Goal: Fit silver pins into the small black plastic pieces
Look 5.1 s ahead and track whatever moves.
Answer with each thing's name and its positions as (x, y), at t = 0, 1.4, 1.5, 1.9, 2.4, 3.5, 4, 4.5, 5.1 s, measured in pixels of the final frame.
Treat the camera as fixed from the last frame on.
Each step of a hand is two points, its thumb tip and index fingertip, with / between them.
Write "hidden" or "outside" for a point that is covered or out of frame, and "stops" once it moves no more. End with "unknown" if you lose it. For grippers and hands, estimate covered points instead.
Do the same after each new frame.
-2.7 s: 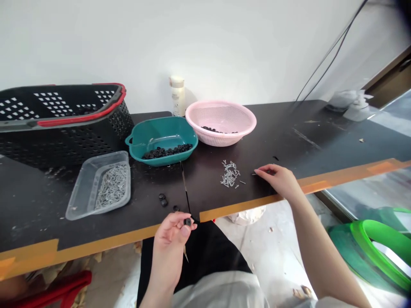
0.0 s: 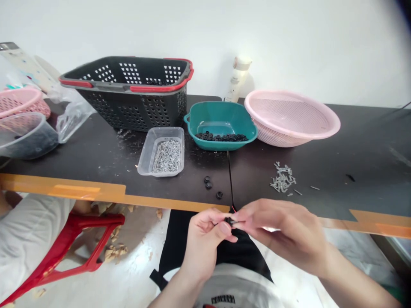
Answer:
small black plastic piece: (229, 222) (222, 221) (222, 221) (225, 227) (228, 233) (231, 228) (233, 224) (235, 224) (237, 231)
small black plastic shell: (219, 195) (227, 217) (227, 218) (229, 223) (232, 229) (235, 225) (235, 224) (236, 225) (238, 231)
silver pin: (236, 222) (224, 219) (225, 220) hidden hidden hidden hidden hidden hidden
left hand: (230, 223)/(228, 222) (221, 228)/(221, 217) (223, 229)/(223, 219) (224, 230)/(225, 224) (226, 235)/(229, 228) (230, 232)/(231, 224) (237, 230)/(232, 225) (246, 233)/(235, 217) (234, 229)/(237, 220)
right hand: (248, 229)/(240, 230) (229, 224)/(229, 207) (231, 227)/(232, 214) (232, 233)/(233, 221) (237, 239)/(246, 224) (239, 234)/(249, 224) (239, 229)/(240, 220) (240, 225)/(240, 217) (238, 234)/(231, 225)

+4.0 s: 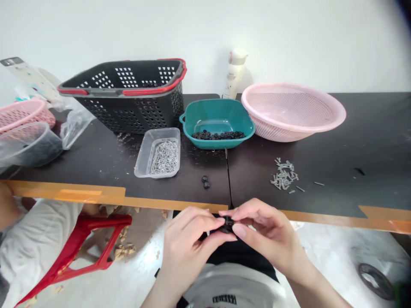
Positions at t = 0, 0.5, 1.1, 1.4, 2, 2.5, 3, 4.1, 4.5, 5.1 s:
small black plastic piece: (227, 225) (228, 225) (230, 231) (226, 233) (229, 236) (228, 238) (228, 238) (232, 243) (231, 242) (230, 247)
small black plastic shell: (229, 224) (230, 226) (231, 231) (227, 234) (230, 238) (230, 238) (229, 238) (234, 244) (232, 244) (232, 248)
left hand: (230, 231)/(225, 226) (240, 233)/(229, 218) (227, 230)/(230, 221) (228, 236)/(228, 223) (230, 245)/(236, 224) (231, 235)/(232, 231) (231, 242)/(234, 227) (240, 252)/(239, 235) (239, 252)/(237, 235) (242, 259)/(239, 239)
right hand: (233, 230)/(233, 221) (233, 225)/(234, 217) (231, 235)/(224, 226) (229, 236)/(221, 231) (233, 242)/(224, 246) (231, 239)/(215, 229) (229, 239)/(214, 230) (235, 251)/(223, 250) (231, 246)/(220, 253) (230, 246)/(230, 257)

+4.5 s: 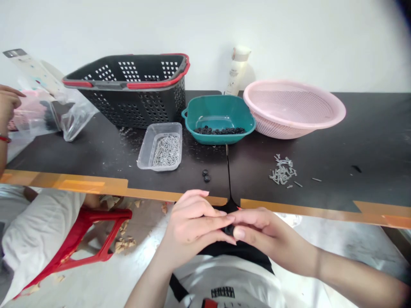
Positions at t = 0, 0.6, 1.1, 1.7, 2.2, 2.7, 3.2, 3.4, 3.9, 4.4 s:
small black plastic piece: (229, 229) (229, 234) (226, 226) (222, 191) (214, 178) stops
small black plastic shell: (231, 230) (230, 235) (227, 226) (223, 191) (214, 178) stops
silver pin: (317, 180) (317, 180) (317, 180) (317, 180) (317, 180) (317, 180) (315, 177) (303, 178) (229, 206) (228, 212)
small black plastic piece: hidden hidden hidden hidden hidden hidden (236, 117) (240, 168) (222, 204) (221, 211)
left hand: (237, 237)/(235, 221) (239, 243)/(237, 225) (236, 231)/(234, 217) (222, 205)/(221, 190) (204, 139)/(205, 135) (219, 123)/(215, 120) (238, 121)/(233, 120) (244, 173)/(242, 167) (224, 211)/(223, 202) (220, 214)/(223, 208)
right hand: (230, 231)/(218, 238) (228, 232)/(228, 243) (229, 228)/(224, 232) (222, 192)/(218, 195) (218, 180)/(214, 172) (333, 175)/(320, 170) (320, 175)/(316, 180) (307, 179)/(300, 179) (236, 208)/(245, 212) (237, 211)/(245, 223)

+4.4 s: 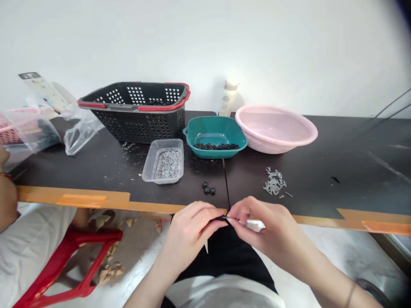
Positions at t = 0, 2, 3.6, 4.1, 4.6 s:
small black plastic piece: (223, 218) (198, 218) (193, 221) hidden hidden
handful of black plastic pieces: hidden (267, 127) (272, 125) (284, 120) (318, 117)
left hand: (222, 222)/(225, 216) (199, 221)/(205, 212) (196, 224)/(199, 214) unknown

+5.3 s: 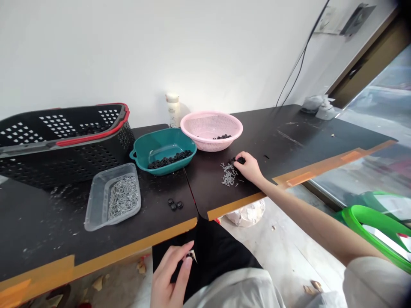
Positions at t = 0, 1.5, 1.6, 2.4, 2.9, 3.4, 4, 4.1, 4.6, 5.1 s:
small black plastic piece: (189, 255) (191, 244) (192, 243) (179, 228) (178, 224) (179, 226) (184, 236) (184, 237) (187, 231) (187, 230)
handful of black plastic pieces: (239, 163) (240, 172) stops
small black plastic shell: hidden hidden hidden (189, 213) (183, 215) (181, 221) (181, 228) (179, 230) (182, 230) (189, 228)
left hand: (190, 258)/(193, 245) (192, 247)/(193, 235) (193, 244)/(194, 231) (181, 234)/(182, 222) (180, 225)/(180, 221) (181, 228)/(176, 224) (194, 230)/(178, 222) (194, 230)/(182, 222) (198, 233)/(186, 218) (185, 227)/(189, 220)
right hand: (236, 163)/(237, 160) (229, 156)/(233, 155) (232, 157)/(237, 155) (192, 211)/(188, 207) (186, 209)/(181, 210) (185, 215)/(180, 218) (188, 225)/(184, 221) (189, 232)/(184, 223) (190, 224)/(186, 222) (192, 228)/(187, 223)

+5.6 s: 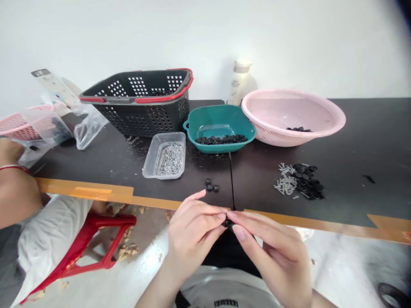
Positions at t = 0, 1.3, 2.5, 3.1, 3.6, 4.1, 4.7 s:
small black plastic piece: (227, 223) (228, 231) (225, 230) (225, 236) (226, 238) (227, 240) (228, 232)
small black plastic shell: (229, 223) (230, 232) (226, 230) (227, 235) (228, 238) (228, 239) (230, 232)
left hand: (224, 219)/(228, 223) (224, 223)/(228, 231) (228, 225)/(229, 229) (234, 238)/(235, 224) (233, 243)/(233, 230) (231, 240)/(234, 230) (229, 233)/(232, 227)
right hand: (234, 228)/(228, 216) (234, 230)/(225, 224) (228, 227)/(220, 234) (231, 229)/(224, 245) (231, 233)/(223, 246) (231, 236)/(221, 245) (230, 228)/(219, 235)

